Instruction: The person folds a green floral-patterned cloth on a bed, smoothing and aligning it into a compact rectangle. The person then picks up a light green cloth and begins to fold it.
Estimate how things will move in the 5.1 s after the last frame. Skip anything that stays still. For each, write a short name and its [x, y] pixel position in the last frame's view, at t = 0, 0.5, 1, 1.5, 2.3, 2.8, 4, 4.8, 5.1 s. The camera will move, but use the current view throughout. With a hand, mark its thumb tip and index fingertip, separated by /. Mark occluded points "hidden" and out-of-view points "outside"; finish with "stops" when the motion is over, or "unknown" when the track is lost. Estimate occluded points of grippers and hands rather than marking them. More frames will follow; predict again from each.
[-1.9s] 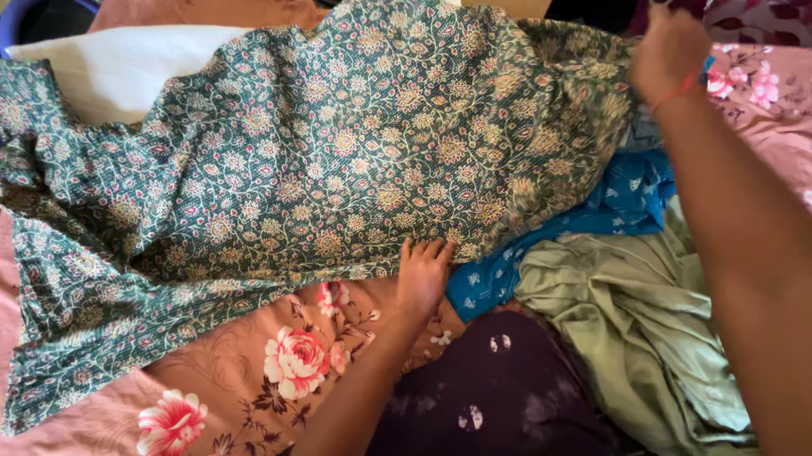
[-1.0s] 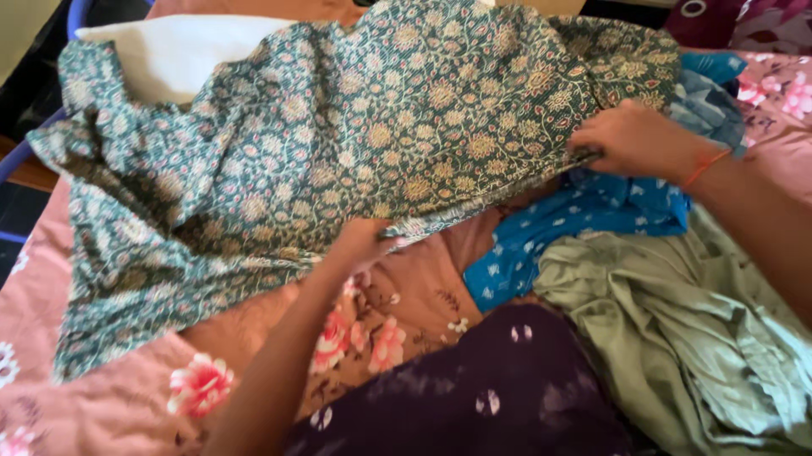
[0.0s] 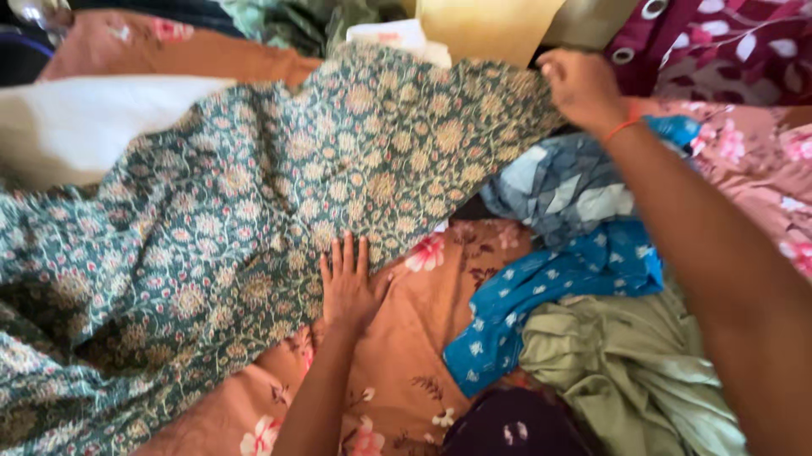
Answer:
green floral-patterned garment: [235, 228] [227, 222] [226, 229] [224, 232] [229, 228] [267, 222] [173, 280] [185, 289] [209, 268]
left hand: [391, 273]/[360, 236] [392, 269]/[364, 232] [390, 269]/[360, 232] [389, 271]/[360, 234] [388, 273]/[360, 236] [315, 322]/[294, 304] outside outside outside
right hand: [541, 68]/[539, 61] [508, 170]/[510, 157] [512, 155]/[487, 129] [598, 32]/[608, 26] [595, 58]/[614, 47] [347, 281]/[343, 271] outside outside [187, 378]/[141, 364]

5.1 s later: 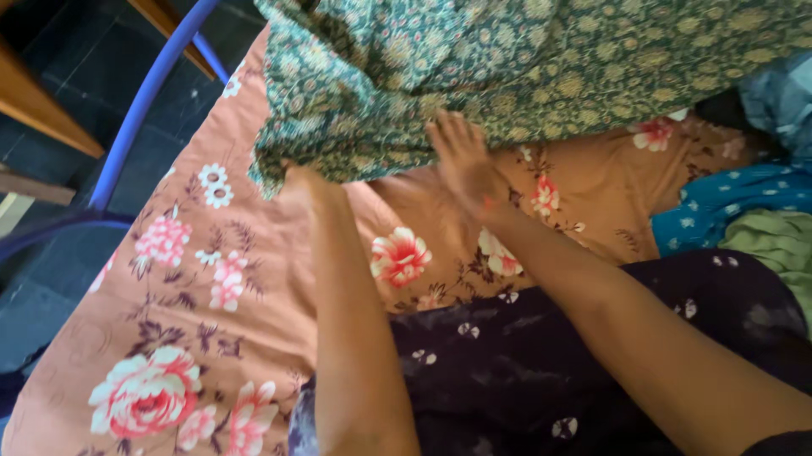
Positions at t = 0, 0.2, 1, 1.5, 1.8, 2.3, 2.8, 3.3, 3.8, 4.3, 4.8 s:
green floral-patterned garment: [514, 63] [548, 52] [568, 37] [561, 38] [549, 36] [555, 18] [563, 38] [453, 177] [480, 192] [470, 188] [479, 187]
left hand: [303, 148]/[296, 149] [302, 151]/[296, 154] [292, 140]/[289, 140] [296, 139]/[293, 143] [314, 145]/[309, 168] [292, 109]/[301, 103] [210, 126]/[208, 113] [137, 160]/[121, 156] [563, 261]/[565, 222] [538, 265]/[560, 238] [556, 281]/[565, 249]
right hand: [450, 151]/[434, 121] [533, 145]/[536, 109] [538, 89]/[539, 70] [538, 64]/[548, 34] [502, 144]/[500, 112] [541, 94]/[530, 59] [649, 85]/[640, 50] [556, 257]/[538, 238] [600, 249]/[599, 236] [619, 221]/[613, 212] [670, 204]/[661, 187]

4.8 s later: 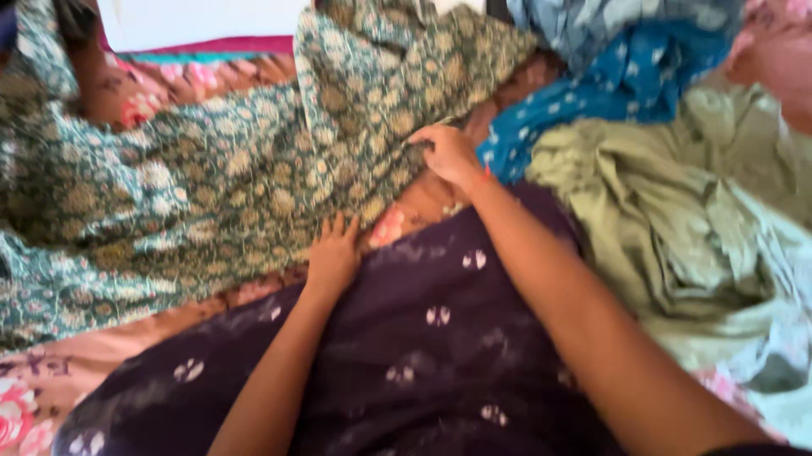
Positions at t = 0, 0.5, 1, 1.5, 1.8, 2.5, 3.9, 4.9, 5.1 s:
green floral-patterned garment: [241, 184] [230, 167] [240, 171] [208, 126] [215, 116] [232, 110] [261, 63] [282, 61] [260, 79]
left hand: [358, 245]/[356, 214] [267, 111]/[275, 84] [265, 109]/[251, 82] [158, 49]/[99, 31] [362, 132]/[357, 104] [391, 159]/[385, 129] outside [416, 121]/[408, 99] [412, 140]/[399, 115]
right hand: [429, 148]/[416, 136] [376, 69]/[373, 61] [347, 26]/outside outside [413, 39]/[415, 9] [458, 16]/outside [463, 55]/[464, 38] outside outside

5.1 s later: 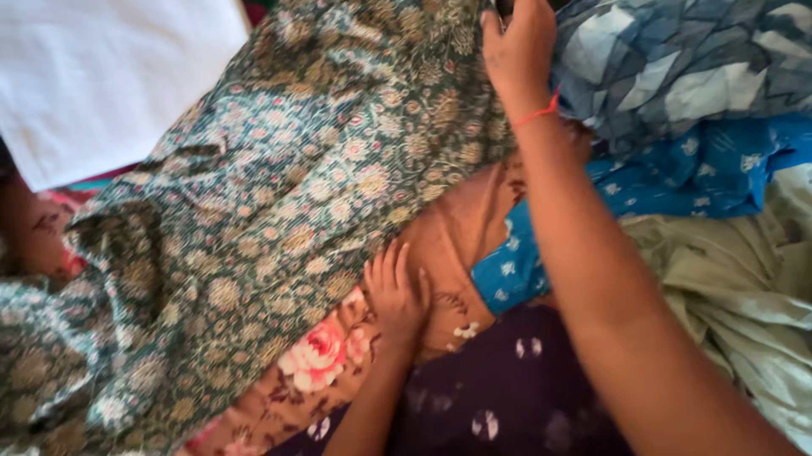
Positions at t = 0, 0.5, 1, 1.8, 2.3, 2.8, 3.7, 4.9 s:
green floral-patterned garment: [222, 247] [224, 262] [239, 269] [233, 297] [228, 316] [249, 296] [226, 287] [208, 335]
left hand: [421, 270]/[402, 246] [404, 265]/[389, 245] [393, 268]/[392, 260] [399, 321]/[408, 296] [403, 288]/[401, 281] [233, 201]/[188, 166] [260, 207]/[222, 190] [225, 261]/[206, 242]
right hand: [484, 17]/outside [515, 153]/[515, 163] [508, 140]/[513, 144] [566, 138]/[573, 136] [493, 138]/[502, 122] [387, 102]/[418, 64] [434, 50]/[437, 35] [514, 178]/[523, 179]

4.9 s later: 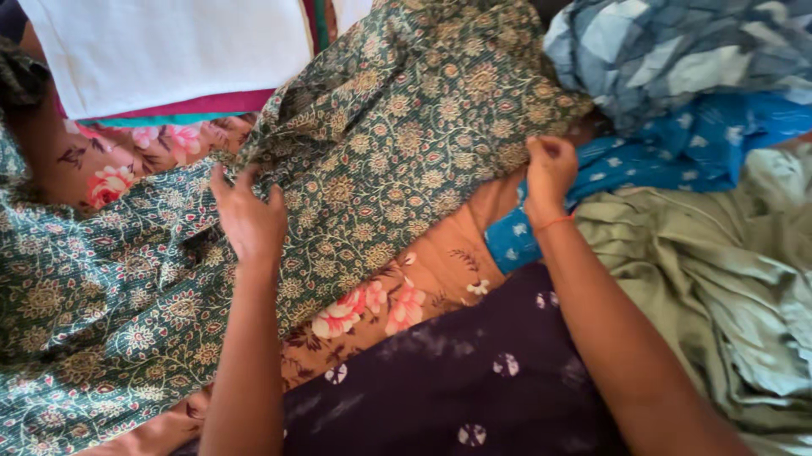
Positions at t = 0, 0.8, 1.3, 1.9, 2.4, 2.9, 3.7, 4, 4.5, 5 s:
green floral-patterned garment: [247, 253] [279, 238] [292, 250] [263, 283] [236, 285] [229, 280] [215, 274] [241, 234] [218, 259] [214, 280]
left hand: [269, 185]/[254, 165] [413, 252]/[411, 210] [432, 283]/[439, 247] [100, 331]/[91, 319] outside outside [19, 421]/outside [15, 426]/outside [5, 432]/outside [10, 432]/outside
right hand: [531, 138]/[539, 139] [557, 128]/[559, 125] [581, 155]/[588, 141] [386, 253]/[380, 218] [195, 424]/[173, 400] [205, 411]/[200, 401] outside outside outside/[10, 264] outside

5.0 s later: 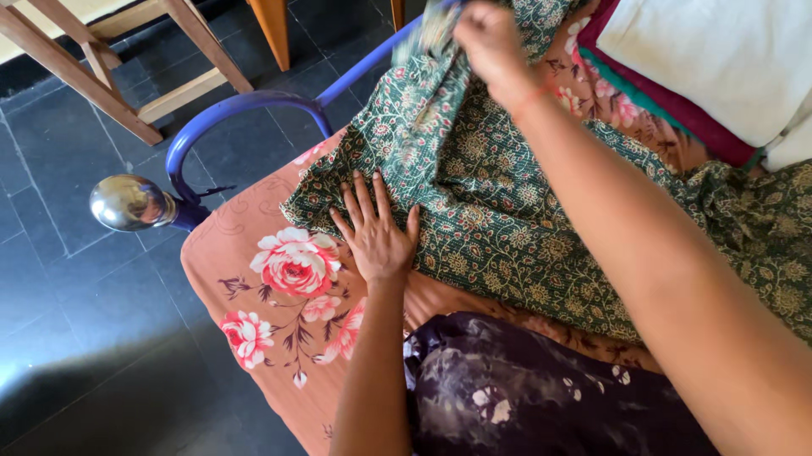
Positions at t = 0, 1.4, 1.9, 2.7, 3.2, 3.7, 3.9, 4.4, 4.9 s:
green floral-patterned garment: [634, 241] [685, 256] [693, 254] [697, 245] [684, 236] [673, 244] [670, 243] [686, 240] [666, 233]
left hand: [416, 206]/[372, 174] [374, 204]/[346, 180] [352, 221]/[327, 222] [486, 152]/[468, 118] [487, 157]/[464, 124] [439, 61]/[431, 61] [447, 81]/[437, 64] [407, 9]/[406, 10] [515, 100]/[499, 58]
right hand: [460, 39]/[455, 36] [571, 259]/[585, 221] [569, 272]/[592, 240] [588, 111]/[590, 100] [567, 118]/[565, 106] [534, 152]/[539, 116] stops

